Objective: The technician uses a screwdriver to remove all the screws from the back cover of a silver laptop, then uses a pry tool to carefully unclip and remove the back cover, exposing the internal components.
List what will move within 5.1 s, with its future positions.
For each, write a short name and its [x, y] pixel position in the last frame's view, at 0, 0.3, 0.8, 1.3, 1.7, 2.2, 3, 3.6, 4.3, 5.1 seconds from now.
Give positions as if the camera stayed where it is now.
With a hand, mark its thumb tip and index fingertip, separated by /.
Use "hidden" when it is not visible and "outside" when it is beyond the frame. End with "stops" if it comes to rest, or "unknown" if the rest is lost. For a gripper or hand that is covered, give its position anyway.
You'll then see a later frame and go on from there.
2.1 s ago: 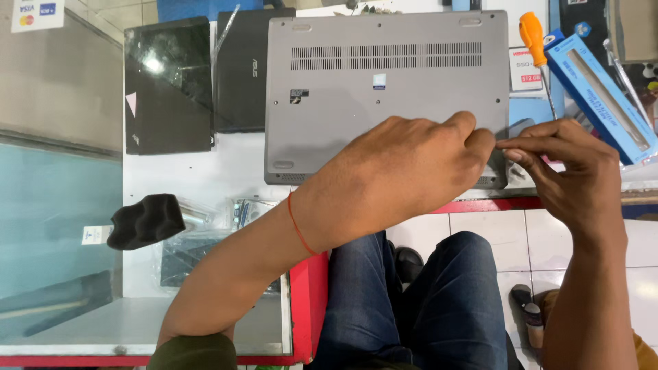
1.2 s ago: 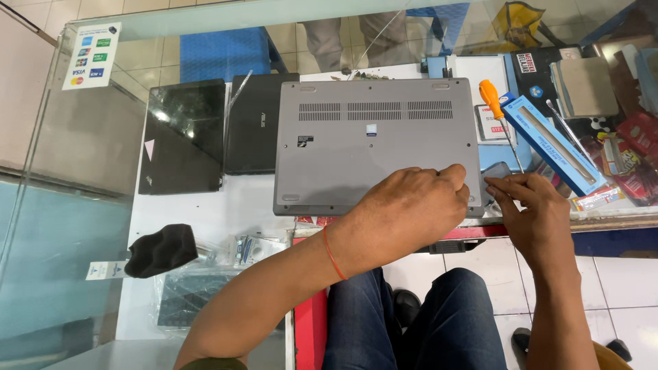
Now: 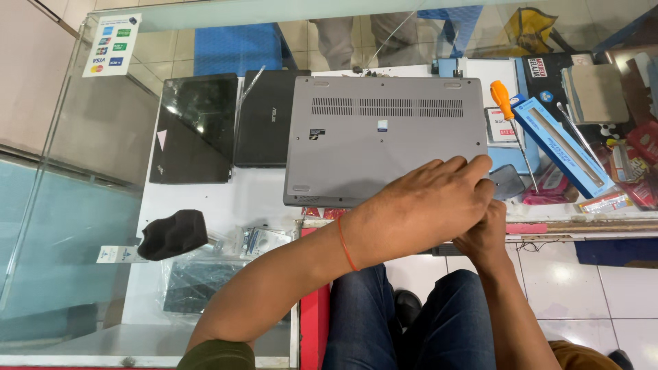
left hand: [459, 197]/[465, 202] [450, 191]/[454, 198] [457, 173]/[474, 170] [456, 185]/[483, 188] [455, 189]/[477, 192] [452, 185]/[468, 185] [446, 192]/[450, 189] [443, 195]/[461, 190] [428, 170]/[424, 156] [304, 176]/[334, 187]
right hand: [448, 197]/[453, 210] [449, 196]/[457, 208] [449, 197]/[461, 207] [453, 207]/[465, 218] [449, 203]/[460, 213] [446, 205]/[459, 213] [435, 198]/[444, 202] [441, 197]/[446, 202] [469, 185]/[462, 178] [496, 180]/[495, 161]

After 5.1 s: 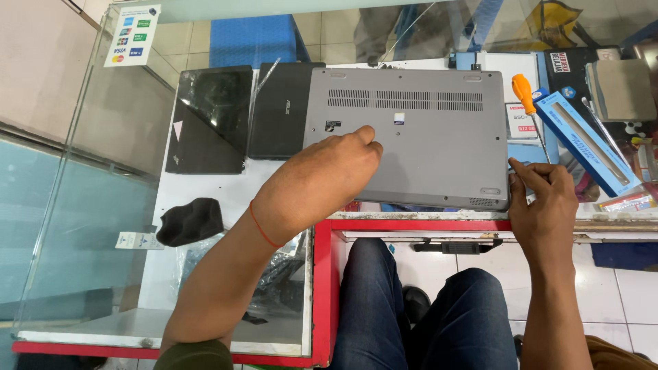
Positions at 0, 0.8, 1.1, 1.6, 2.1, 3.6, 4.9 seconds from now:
left hand: [323, 168]/[352, 180] [332, 179]/[351, 195] [344, 183]/[349, 191] [354, 172]/[374, 162] [345, 170]/[360, 169] [342, 171]/[375, 171] [269, 159]/[284, 184]
right hand: [517, 178]/[515, 159] [538, 164]/[544, 154] [363, 195]/[370, 171] [370, 188]/[374, 183] [363, 194]/[371, 179] [377, 186]/[375, 182] [516, 173]/[516, 159]

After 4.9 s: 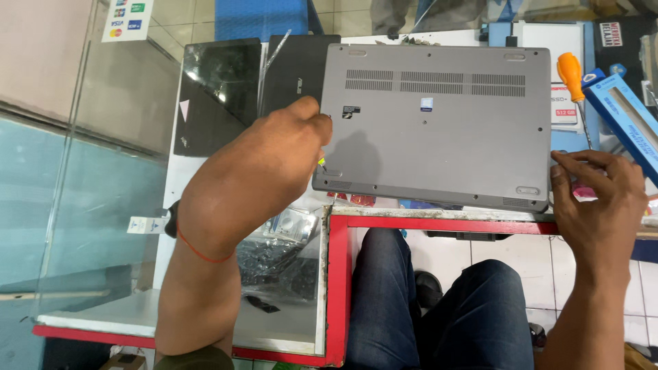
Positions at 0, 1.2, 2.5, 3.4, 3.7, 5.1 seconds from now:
left hand: [282, 150]/[298, 178] [308, 171]/[316, 178] [312, 175]/[316, 190] [306, 146]/[327, 154] [299, 155]/[322, 157] [307, 158]/[312, 161]
right hand: [558, 167]/[559, 151] [327, 186]/[342, 180] [333, 175]/[344, 187] [334, 176]/[344, 173] [341, 183]/[346, 177] [321, 192]/[324, 164]

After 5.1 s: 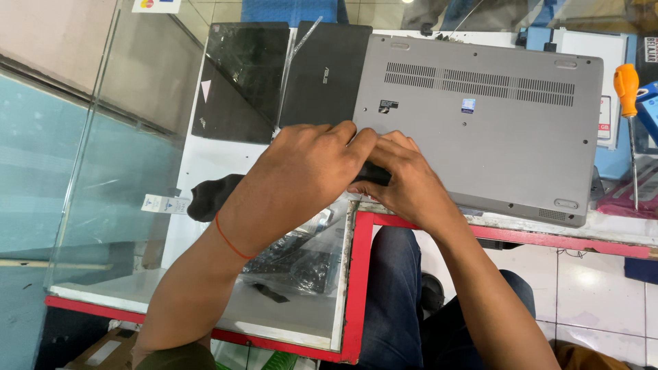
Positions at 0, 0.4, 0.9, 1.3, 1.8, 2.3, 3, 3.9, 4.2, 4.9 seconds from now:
small neon yellow screwdriver: hidden [352, 164] [361, 149] [350, 119] [352, 92] [366, 93] hidden hidden hidden hidden
left hand: [340, 153]/[348, 157] [360, 152]/[327, 160] [348, 152]/[332, 158] [337, 123]/[341, 117] [345, 75]/[338, 89] [329, 83]/[345, 94] [325, 95]/[349, 97] [382, 82]/[368, 73] [351, 69]/[369, 55] [388, 76]/[366, 60]
right hand: [347, 190]/[352, 161] [355, 176]/[359, 169] [604, 175]/[607, 162] [601, 183]/[597, 173] [604, 182]/[603, 174] [608, 181]/[608, 177] [440, 111]/[448, 92] [370, 100]/[382, 116] [362, 111]/[366, 108] [374, 105]/[379, 112]

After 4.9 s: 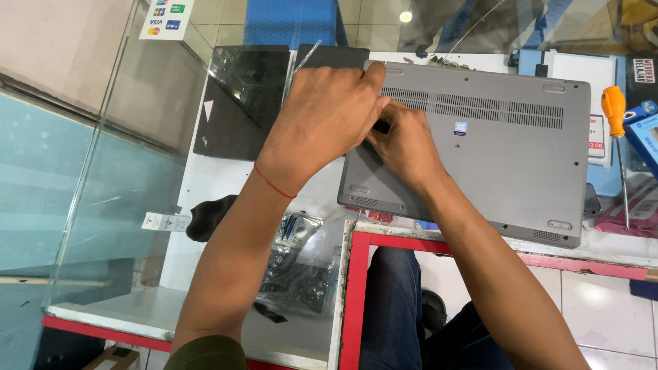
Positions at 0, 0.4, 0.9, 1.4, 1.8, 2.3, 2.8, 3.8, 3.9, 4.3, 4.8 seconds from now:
small neon yellow screwdriver: hidden hidden hidden hidden hidden hidden [355, 94] [361, 94] [356, 90] [378, 100] [425, 122]
left hand: [384, 99]/[362, 84] [387, 95]/[365, 96] [362, 104]/[371, 109] [354, 98]/[366, 98] [360, 104]/[367, 100] [368, 108]/[366, 97] [358, 92]/[357, 95] [365, 89]/[357, 94] [359, 84]/[354, 91] [379, 95]/[380, 101] [423, 119]/[424, 125]
right hand: [372, 125]/[377, 132] [371, 124]/[380, 133] [370, 124]/[370, 138] [375, 131]/[369, 138] [367, 132]/[367, 137] [369, 129]/[374, 136] [364, 133]/[364, 125] [370, 131]/[372, 127] [385, 124]/[380, 120] [615, 197]/[622, 191] [590, 212]/[598, 201]

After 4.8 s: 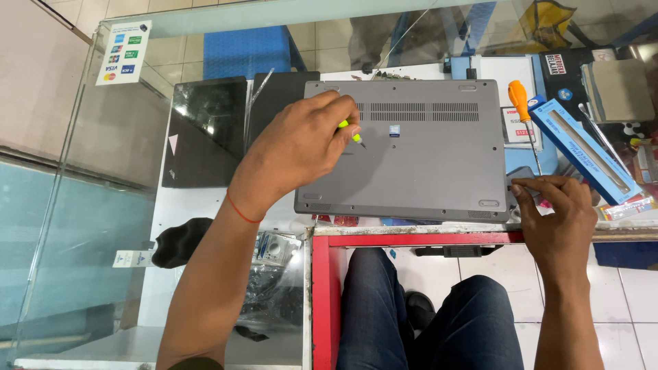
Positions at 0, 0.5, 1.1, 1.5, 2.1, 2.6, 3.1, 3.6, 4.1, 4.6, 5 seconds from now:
small neon yellow screwdriver: [349, 129] [396, 126] [393, 133] hidden hidden hidden hidden hidden hidden hidden hidden
left hand: [346, 128]/[349, 132] [385, 119]/[381, 125] [385, 125]/[385, 122] [392, 132]/[402, 118] [389, 113]/[407, 105] [402, 134]/[429, 114] [405, 121]/[425, 101] [399, 129]/[424, 106] [399, 129]/[411, 122] [402, 122]/[408, 108] [391, 118]/[401, 101]
right hand: [517, 190]/[520, 180] [533, 175]/[530, 167] [391, 144]/[394, 136] [395, 141]/[394, 143] [393, 141]/[396, 147] [399, 145]/[420, 161] [406, 145]/[412, 160] [402, 137]/[410, 150] [407, 143]/[402, 138] [398, 144]/[401, 132] [387, 155]/[395, 123]

